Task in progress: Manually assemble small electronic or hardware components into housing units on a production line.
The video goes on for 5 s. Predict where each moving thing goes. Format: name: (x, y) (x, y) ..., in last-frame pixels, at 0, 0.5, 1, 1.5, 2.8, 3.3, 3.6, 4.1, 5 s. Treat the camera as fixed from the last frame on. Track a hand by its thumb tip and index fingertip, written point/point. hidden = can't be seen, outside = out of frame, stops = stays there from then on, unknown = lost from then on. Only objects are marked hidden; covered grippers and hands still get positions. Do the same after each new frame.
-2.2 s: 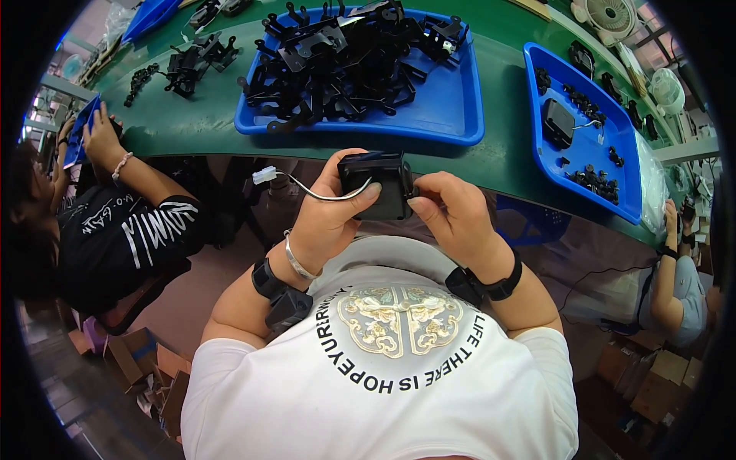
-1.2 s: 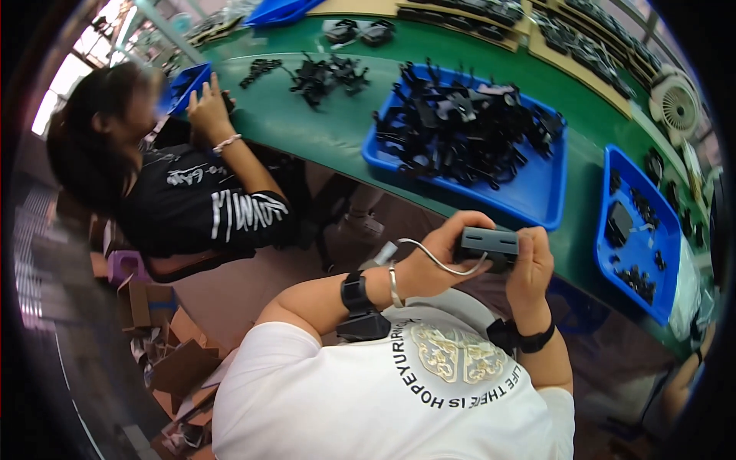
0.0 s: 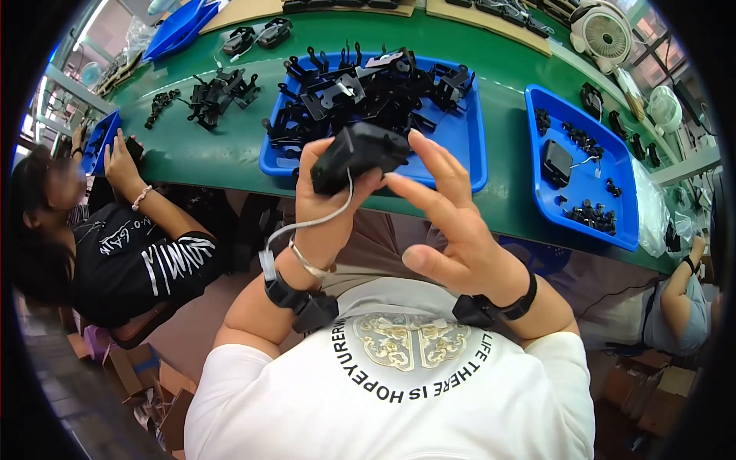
black lamp housing with bracket and white cable: (359, 156) (343, 148) (356, 144) (378, 129) (386, 137) (387, 156) (378, 160) (369, 133) (454, 83)
left hand: (376, 179)/(347, 143) (366, 165)/(336, 138) (381, 156)/(349, 125) (389, 148)/(365, 113) (396, 152)/(369, 118) (397, 178)/(374, 139) (390, 178)/(363, 139) (371, 147)/(340, 110) (405, 53)/(419, 38)
right hand: (404, 232)/(410, 151) (376, 245)/(363, 167) (399, 184)/(405, 104) (415, 203)/(407, 118) (384, 227)/(428, 132) (408, 234)/(467, 141) (387, 242)/(437, 143) (430, 138)/(429, 85) (507, 112)/(484, 80)

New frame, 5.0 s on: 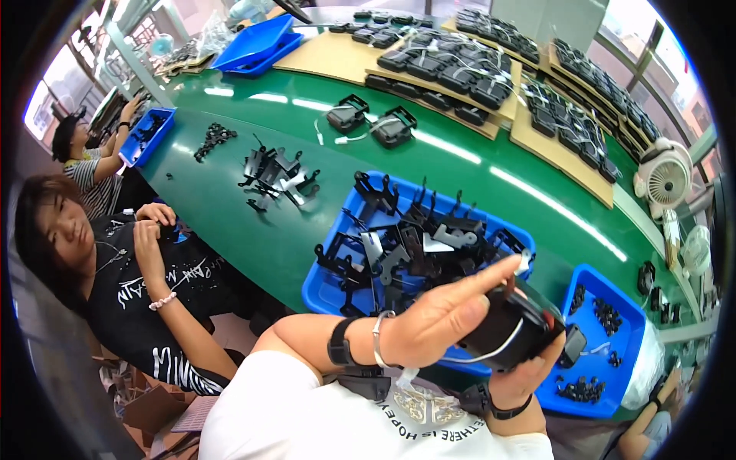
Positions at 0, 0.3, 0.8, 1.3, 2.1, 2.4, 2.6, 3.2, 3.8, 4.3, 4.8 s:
black lamp housing with bracket and white cable: (513, 327) (521, 328) (524, 312) (527, 311) (531, 310) (513, 301) (520, 296) (513, 294) (501, 285) (500, 296) (506, 291)
left hand: (484, 308)/(505, 250) (498, 299)/(525, 261) (512, 289)/(531, 270) (513, 283)/(526, 269) (501, 296)/(514, 261) (491, 267)/(510, 252) (496, 276)/(512, 256) (483, 275)/(497, 250) (475, 263)/(495, 238) (466, 273)/(485, 249) (482, 250)/(496, 247)
right hand: (539, 370)/(542, 302) (546, 372)/(558, 308) (569, 334)/(567, 284) (566, 339)/(566, 285) (573, 326)/(559, 276) (557, 316)/(551, 271) (567, 303)/(552, 266) (559, 300)/(540, 264) (540, 301)/(535, 263) (538, 307)/(527, 270) (554, 297)/(537, 260)

